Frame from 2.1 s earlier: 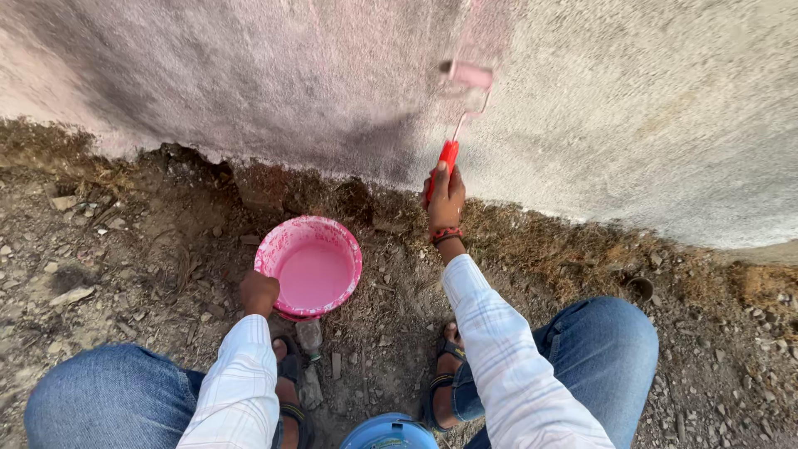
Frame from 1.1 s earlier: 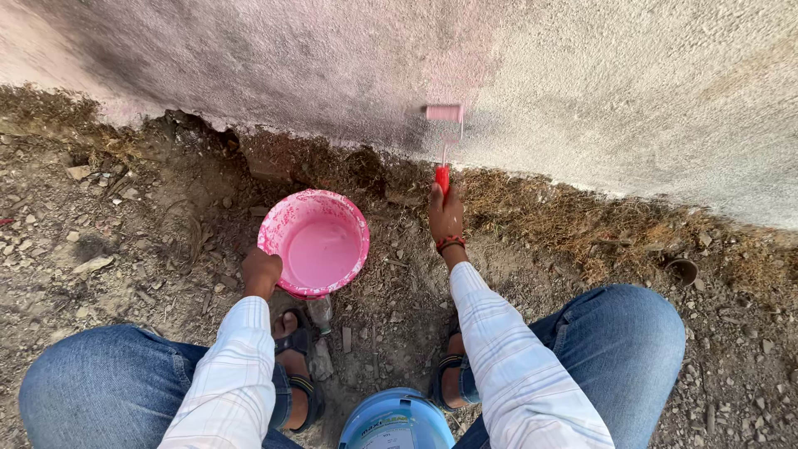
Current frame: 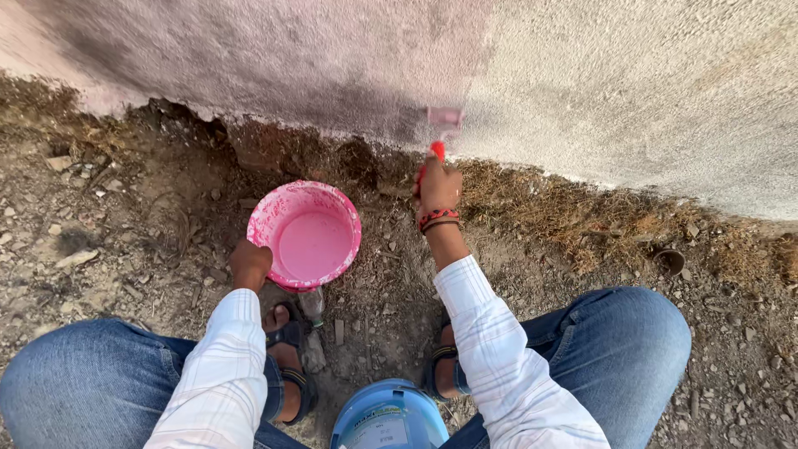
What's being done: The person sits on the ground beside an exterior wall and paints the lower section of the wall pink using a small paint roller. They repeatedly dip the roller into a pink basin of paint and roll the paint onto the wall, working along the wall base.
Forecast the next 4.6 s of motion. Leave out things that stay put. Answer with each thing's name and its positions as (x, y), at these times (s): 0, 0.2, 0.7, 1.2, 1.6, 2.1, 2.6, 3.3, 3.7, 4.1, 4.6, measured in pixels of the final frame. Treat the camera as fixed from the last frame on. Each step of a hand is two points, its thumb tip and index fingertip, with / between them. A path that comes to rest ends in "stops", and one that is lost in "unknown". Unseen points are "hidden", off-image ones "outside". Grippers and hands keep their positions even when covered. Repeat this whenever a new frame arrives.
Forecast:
small paint roller with red handle: (439, 145) (436, 148) (443, 158) (441, 150) (448, 141) (442, 147) (438, 156) (424, 162) (416, 167) (400, 159) (402, 152)
right hand: (433, 152)/(424, 171) (426, 157)/(419, 174) (444, 162)/(441, 173) (432, 154)/(429, 168) (447, 147)/(442, 165) (437, 153)/(430, 170) (436, 162)/(432, 172) (429, 163)/(423, 172) (413, 171)/(408, 178) (407, 158)/(402, 159) (396, 145)/(396, 155)

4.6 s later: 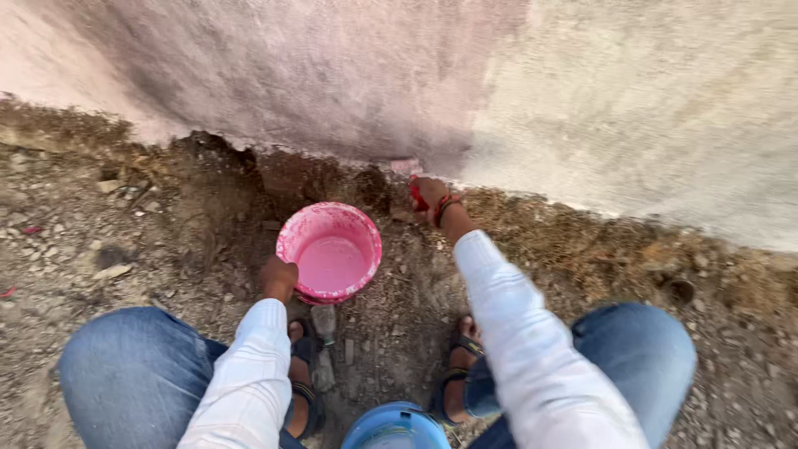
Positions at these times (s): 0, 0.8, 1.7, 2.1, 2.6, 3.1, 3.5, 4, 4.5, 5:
small paint roller with red handle: (414, 181) (437, 255) (424, 241) (454, 275) (516, 256) (481, 308) (486, 274) (565, 155) (523, 164) (570, 137)
pink plastic paint basin: (329, 252) (425, 241) (434, 251) (459, 262) (460, 251) (428, 280) (428, 276) (417, 285) (417, 290) (417, 294)
left hand: (292, 263)/(282, 263) (386, 243)/(374, 232) (397, 251)/(383, 240) (417, 259)/(407, 248) (420, 255)/(411, 245) (390, 279)/(383, 272) (389, 277)/(382, 272) (379, 281)/(367, 272) (376, 289)/(364, 286) (376, 294)/(365, 290)
right hand: (408, 174)/(409, 184) (441, 254)/(451, 244) (423, 242)/(436, 236) (451, 282)/(465, 279) (539, 274)/(540, 265) (498, 322)/(499, 310) (505, 292)/(507, 281) (592, 173)/(575, 172) (553, 166)/(542, 161) (586, 145)/(588, 134)

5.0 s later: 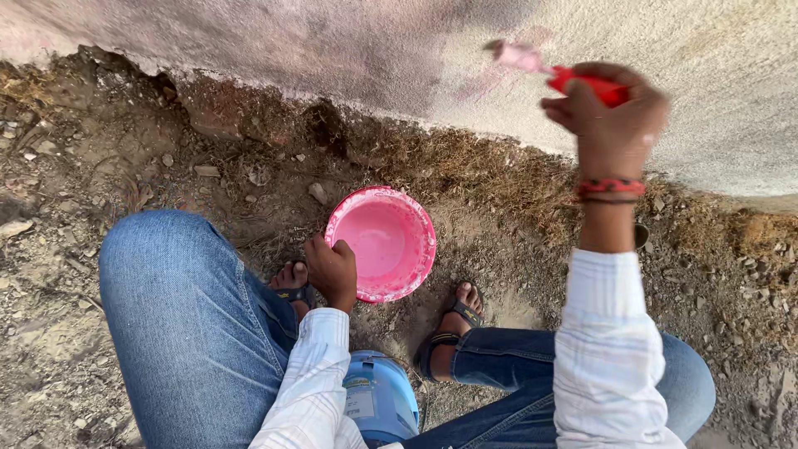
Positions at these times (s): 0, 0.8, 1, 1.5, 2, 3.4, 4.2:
small paint roller with red handle: (555, 75) (514, 114) (542, 91) (482, 137) (490, 111) (624, 28) outside
pink plastic paint basin: (379, 243) (380, 246) (379, 245) (380, 247) (380, 245) (356, 201) (360, 207)
left hand: (335, 245)/(323, 240) (334, 247)/(323, 242) (334, 246)/(323, 241) (335, 247)/(322, 241) (334, 245)/(324, 243) (320, 222)/(307, 216) (325, 226)/(307, 221)
right hand: (572, 85)/(576, 71) (515, 114)/(521, 106) (554, 94)/(558, 82) (480, 144)/(485, 132) (491, 115)/(496, 105) (598, 87)/(624, 62) (564, 45)/outside

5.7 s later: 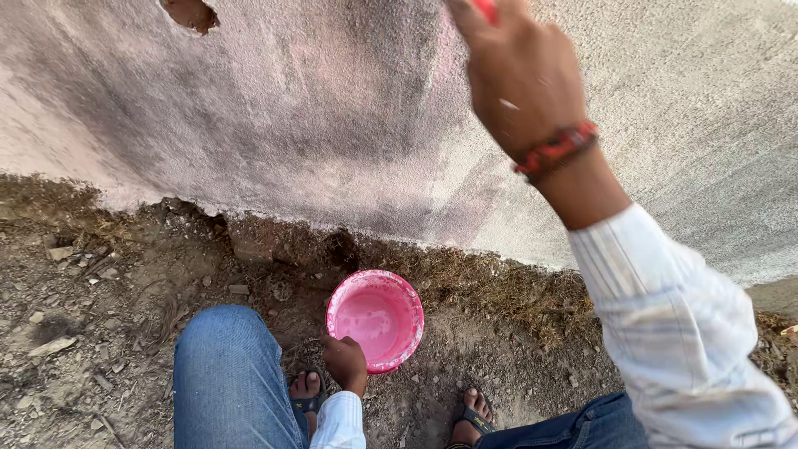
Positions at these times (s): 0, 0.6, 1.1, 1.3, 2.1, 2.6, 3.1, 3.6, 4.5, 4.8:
small paint roller with red handle: (484, 9) (641, 46) (543, 2) (675, 49) (591, 29) (785, 107) (750, 81) (746, 133) (534, 265) (513, 278)
pink plastic paint basin: (374, 321) (375, 321) (370, 321) (368, 321) (361, 320) (362, 321) (356, 320) (354, 319) (343, 325) (350, 322)
left hand: (342, 337)/(331, 339) (345, 338)/(332, 340) (338, 339)/(327, 341) (337, 340)/(326, 342) (329, 339)/(317, 340) (332, 340)/(320, 345) (324, 338)/(314, 345) (324, 340)/(312, 343) (313, 347)/(301, 353) (319, 341)/(307, 346)
right hand: (486, 43)/outside (663, 103)/(636, 50) (585, 41)/outside (723, 104)/(685, 58) (613, 66)/(585, 28) outside/(784, 115) (786, 131)/(751, 93) (713, 178)/(766, 144) (522, 295)/(542, 275) (521, 295)/(513, 275)

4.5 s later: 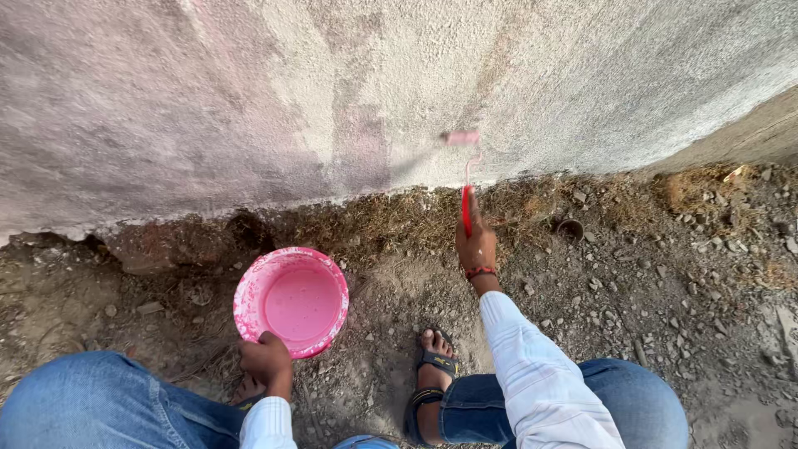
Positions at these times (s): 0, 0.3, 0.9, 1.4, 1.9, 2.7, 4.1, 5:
small paint roller with red handle: (468, 185) (448, 205) (325, 293) (337, 292) (513, 90) (536, 92) (463, 188) (461, 197)
pink plastic paint basin: (291, 302) (297, 297) (316, 288) (315, 290) (305, 293) (290, 296) (290, 301) (290, 304)
left hand: (262, 335)/(254, 343) (268, 327)/(257, 335) (285, 319)/(264, 318) (285, 321)/(268, 322) (275, 324)/(266, 329) (264, 330)/(254, 338) (262, 337)/(254, 345) (262, 339)/(253, 345)
right hand: (462, 220)/(477, 193) (459, 221)/(448, 201) (338, 297)/(331, 294) (353, 301)/(343, 288) (530, 141)/(530, 92) (524, 136)/(550, 102) (457, 220)/(472, 195) (458, 228)/(470, 205)

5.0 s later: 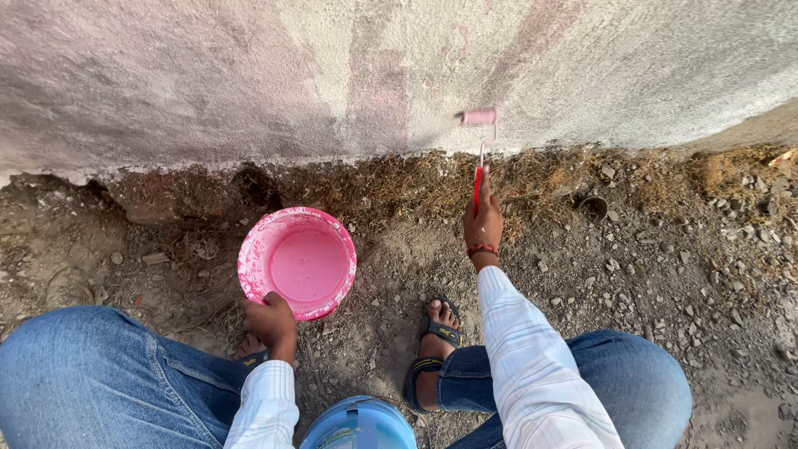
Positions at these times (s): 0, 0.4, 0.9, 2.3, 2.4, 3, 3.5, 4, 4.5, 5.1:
small paint roller with red handle: (480, 165) (469, 179) (487, 141) (534, 61) (560, 28) (484, 99) (483, 91) (371, 195) (335, 254) (341, 211)
pink plastic paint basin: (297, 263) (297, 263) (298, 264) (302, 260) (303, 260) (304, 259) (305, 259) (320, 249) stops
left hand: (268, 296)/(259, 301) (268, 295)/(259, 301) (268, 297)/(259, 303) (274, 292)/(264, 298) (274, 292)/(262, 299) (274, 292)/(264, 298) (275, 290)/(266, 296) (286, 278)/(275, 281) (296, 280)/(287, 282) (294, 275)/(280, 277)
right hand: (475, 197)/(489, 174) (471, 198)/(474, 178) (493, 147)/(494, 140) (542, 83)/(543, 63) (557, 70)/(564, 40) (488, 106)/(485, 95) (490, 97)/(486, 89) (392, 190)/(381, 187) (346, 260)/(346, 257) (357, 221)/(352, 207)

